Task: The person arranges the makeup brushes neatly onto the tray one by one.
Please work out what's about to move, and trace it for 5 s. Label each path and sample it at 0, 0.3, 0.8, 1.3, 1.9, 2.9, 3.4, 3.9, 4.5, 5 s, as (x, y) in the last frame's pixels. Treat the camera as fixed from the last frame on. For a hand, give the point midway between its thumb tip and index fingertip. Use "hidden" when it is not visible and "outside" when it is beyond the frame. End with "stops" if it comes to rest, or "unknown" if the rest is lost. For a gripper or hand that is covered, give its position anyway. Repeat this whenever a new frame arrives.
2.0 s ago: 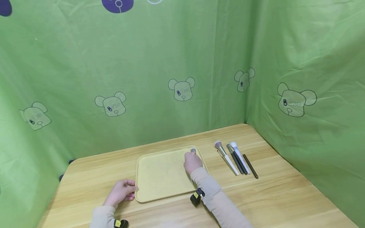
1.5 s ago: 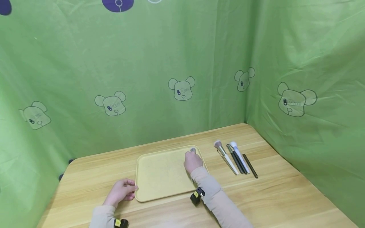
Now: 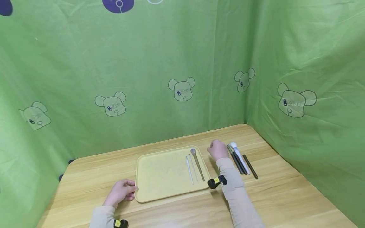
thin gold makeup brush: hidden hidden hidden (222, 158) (221, 159) (221, 158) (220, 156) (218, 158) (207, 158) (197, 161)
right hand: (218, 149) (225, 150) (229, 151) (232, 152) (232, 152) (229, 153) (225, 149) (223, 150) (214, 152) (203, 154)

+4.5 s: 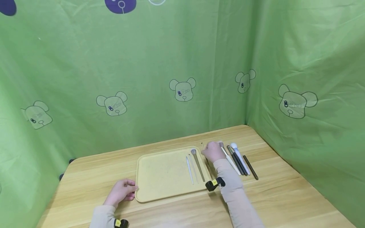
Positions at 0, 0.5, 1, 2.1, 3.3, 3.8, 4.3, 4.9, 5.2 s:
thin gold makeup brush: (208, 159) (197, 161) (188, 166) (184, 169) hidden hidden hidden (184, 170) (184, 170)
right hand: (215, 152) (204, 155) (197, 159) (191, 162) (192, 162) (192, 161) (192, 162) (195, 157) (202, 153)

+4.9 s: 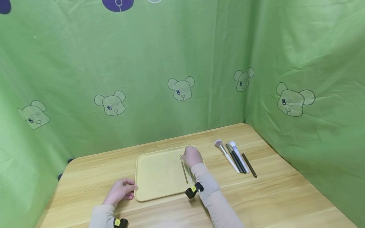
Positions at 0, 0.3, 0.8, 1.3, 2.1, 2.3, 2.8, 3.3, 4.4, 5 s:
large powder brush with white handle and gray bristles: (228, 156) (228, 156) (228, 156) (226, 153) (226, 154) (226, 155) (225, 155) (224, 154) (217, 149) (206, 150)
right hand: (194, 156) (201, 151) (216, 147) (229, 145) (233, 150) (233, 151) (233, 152) (231, 150) (223, 145) (212, 146)

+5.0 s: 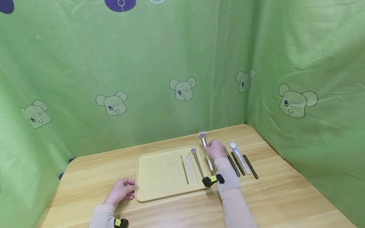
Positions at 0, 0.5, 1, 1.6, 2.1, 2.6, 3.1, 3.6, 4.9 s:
large powder brush with white handle and gray bristles: (207, 151) (197, 152) (184, 158) (180, 162) (179, 164) stops
right hand: (213, 147) (203, 149) (191, 154) (188, 159) (187, 161) (186, 160) stops

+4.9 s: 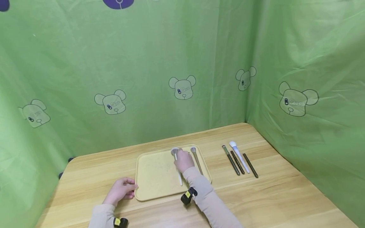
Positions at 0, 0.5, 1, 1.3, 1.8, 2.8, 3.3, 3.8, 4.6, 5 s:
dark green makeup brush with short bristles: (231, 160) (231, 160) (231, 160) (231, 160) (230, 159) (229, 157) (229, 157) (228, 156) (221, 154) (214, 152)
right hand: (186, 157) (191, 153) (202, 147) (210, 145) (226, 144) (237, 151) (236, 153) (235, 152) (227, 148) (220, 146)

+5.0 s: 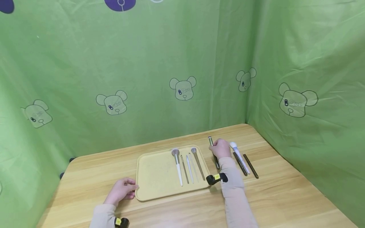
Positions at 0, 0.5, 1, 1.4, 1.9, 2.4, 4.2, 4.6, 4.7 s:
dark green makeup brush with short bristles: (214, 153) (205, 151) (195, 153) (182, 157) (173, 162) (170, 167) (170, 171) stops
right hand: (220, 147) (212, 145) (201, 147) (186, 151) (180, 156) (179, 159) (178, 162) stops

